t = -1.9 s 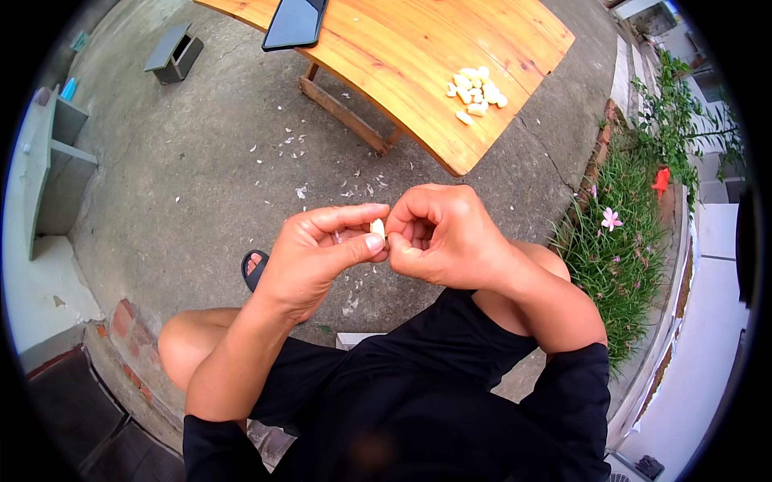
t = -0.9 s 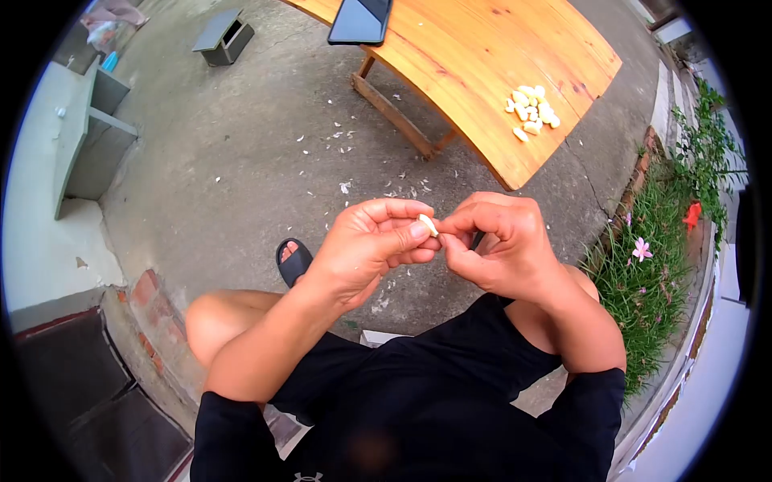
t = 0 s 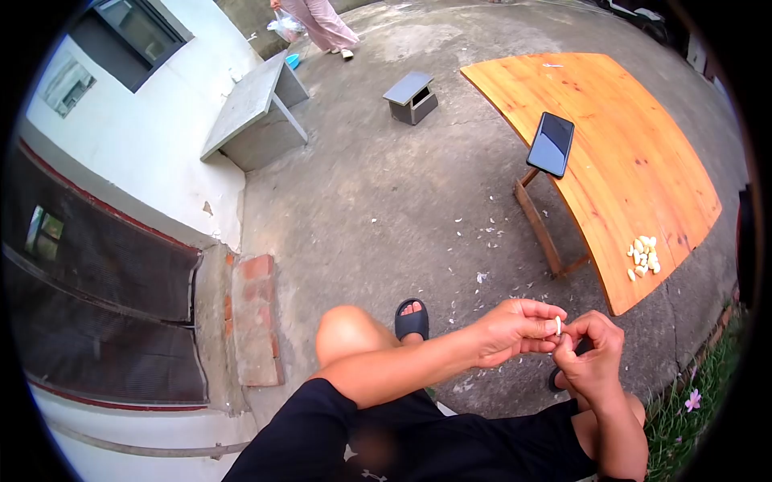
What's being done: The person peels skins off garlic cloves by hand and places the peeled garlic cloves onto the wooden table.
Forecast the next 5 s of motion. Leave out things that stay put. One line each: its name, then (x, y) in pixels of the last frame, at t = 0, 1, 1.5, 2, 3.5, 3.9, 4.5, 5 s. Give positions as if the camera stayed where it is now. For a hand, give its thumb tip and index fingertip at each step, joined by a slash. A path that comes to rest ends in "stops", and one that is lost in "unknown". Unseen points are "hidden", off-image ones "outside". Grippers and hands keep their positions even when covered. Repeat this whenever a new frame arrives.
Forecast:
left hand: (555, 323)/(563, 316) (560, 317)/(565, 312) (556, 323)/(556, 327) (557, 319)/(559, 322) (560, 329)/(565, 320) (560, 335)/(564, 334) (558, 327)/(560, 334) (559, 318)/(567, 322)
right hand: (566, 335)/(571, 337) (567, 333)/(576, 328) (563, 333)/(567, 333) (561, 333)/(563, 339) (572, 334)/(574, 345) (567, 338)/(567, 352) (559, 344)/(561, 350) (575, 327)/(576, 335)

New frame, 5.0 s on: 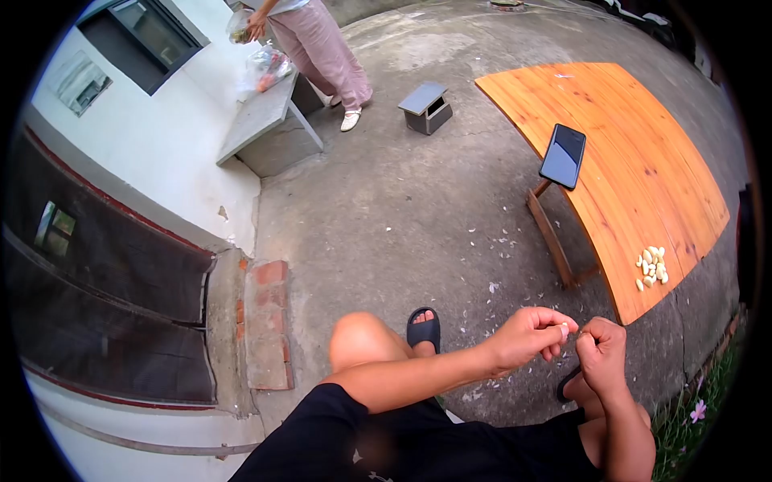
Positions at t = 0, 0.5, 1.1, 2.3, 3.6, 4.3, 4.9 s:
left hand: (568, 327)/(575, 331) (565, 325)/(563, 341) (570, 323)/(567, 338) (570, 326)/(571, 338) (570, 328)/(577, 324) stops
right hand: (584, 336)/(584, 344) (564, 347)/(562, 319) (572, 336)/(576, 325) (572, 338)/(579, 339) (587, 340)/(585, 338) (583, 343)/(588, 342) (591, 336)/(597, 335)

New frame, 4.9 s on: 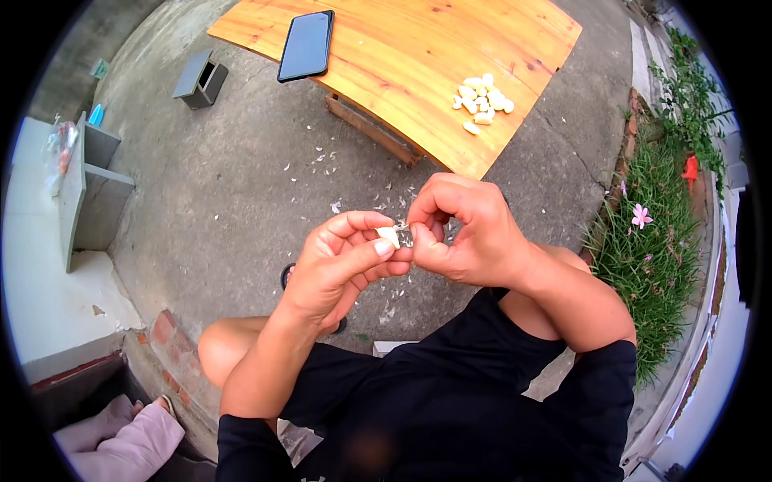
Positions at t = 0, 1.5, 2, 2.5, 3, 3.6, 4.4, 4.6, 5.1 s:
left hand: (383, 242)/(390, 220) (370, 238)/(377, 219) (381, 246)/(384, 222) (375, 245)/(380, 225) (374, 249)/(383, 231) (381, 247)/(377, 231) (379, 248)/(378, 232) (382, 248)/(377, 228) (379, 248)/(374, 234)
right hand: (415, 231)/(423, 227) (405, 236)/(401, 228) (406, 231)/(405, 220) (401, 235)/(404, 226) (408, 231)/(407, 228) (395, 239)/(388, 237) (391, 236)/(386, 234) (392, 235)/(387, 235) (403, 240)/(398, 235)

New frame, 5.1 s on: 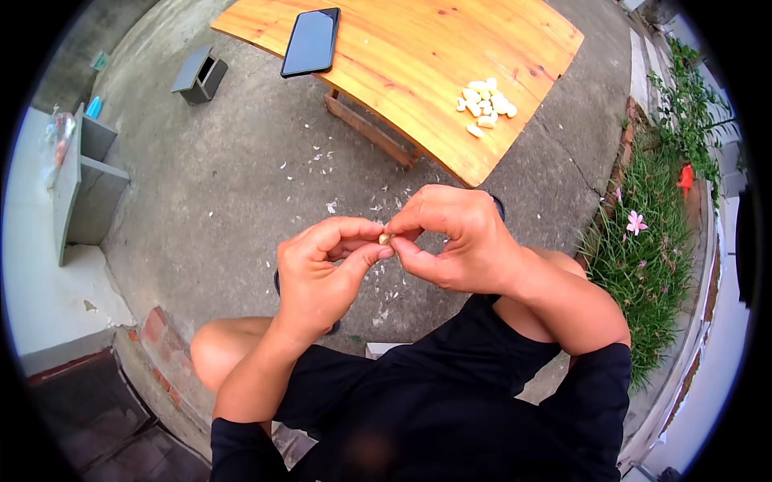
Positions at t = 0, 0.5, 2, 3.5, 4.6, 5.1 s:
small white garlic clove: (385, 239) (383, 243) (390, 243) (381, 250) (401, 262) (392, 248)
left hand: (381, 248)/(376, 234) (382, 254)/(375, 237) (382, 242)/(382, 248) (387, 250)/(382, 250) (403, 267)/(397, 261) (389, 250)/(382, 242)
right hand: (406, 240)/(401, 235) (410, 241)/(411, 233) (395, 260)/(410, 251) (391, 234)/(416, 277) (393, 228)/(406, 272) (410, 253)/(403, 239)

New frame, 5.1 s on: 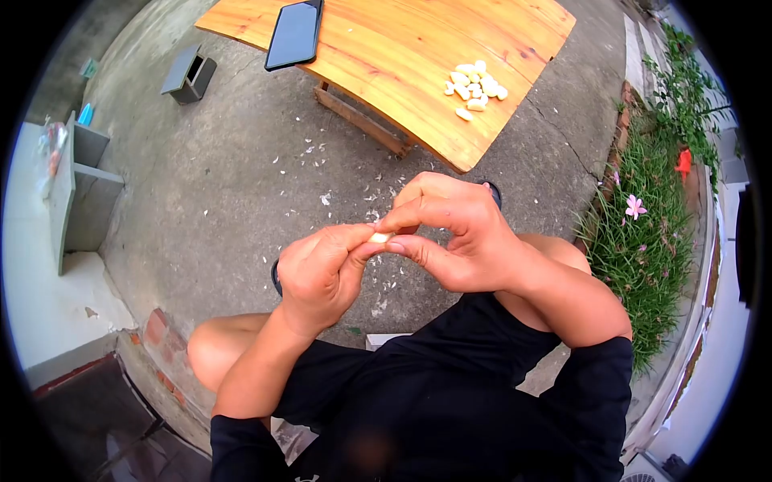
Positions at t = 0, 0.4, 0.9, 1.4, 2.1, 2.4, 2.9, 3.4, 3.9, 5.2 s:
left hand: (378, 240)/(370, 231) (384, 250)/(376, 238) (371, 250)/(369, 235) (377, 253)/(373, 240) (372, 250)/(368, 237) (381, 257)/(379, 244) (374, 252)/(375, 246) (372, 254)/(370, 244) (379, 256)/(378, 246) (370, 250)/(368, 240)
right hand: (398, 242)/(390, 227) (398, 229)/(399, 229) (396, 245)/(383, 226) (402, 241)/(400, 236) (398, 249)/(389, 232) (394, 235)/(391, 235) (387, 240)/(382, 236) (392, 239)/(382, 241) (391, 238)/(392, 245) (389, 235)/(382, 229)

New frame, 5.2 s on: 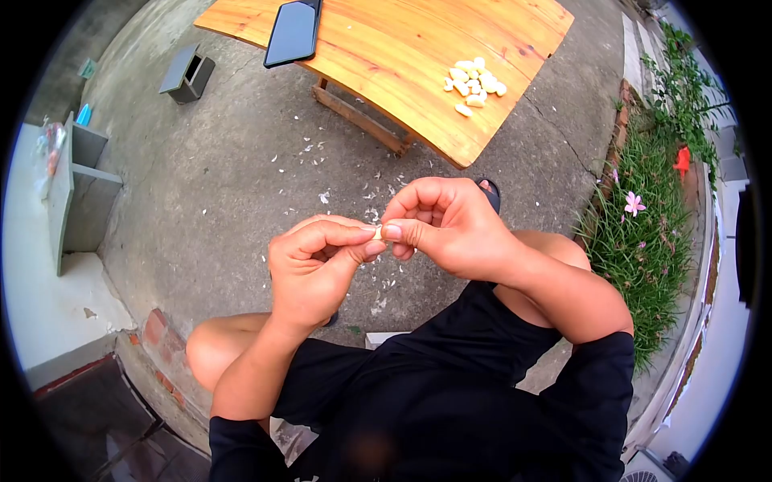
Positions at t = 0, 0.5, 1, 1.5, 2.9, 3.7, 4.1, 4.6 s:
left hand: (371, 245)/(369, 234) (368, 240)/(364, 229) (360, 231)/(359, 223) (363, 228)/(363, 220) (368, 231)/(370, 217) (371, 239)/(373, 218) (370, 239)/(370, 222) (363, 233)/(364, 217)
right hand: (389, 229)/(382, 223) (385, 230)/(381, 224) (387, 232)/(380, 224) (384, 231)/(379, 217) (395, 227)/(384, 219) (397, 215)/(386, 214) (400, 227)/(395, 222) (397, 222)/(386, 218)

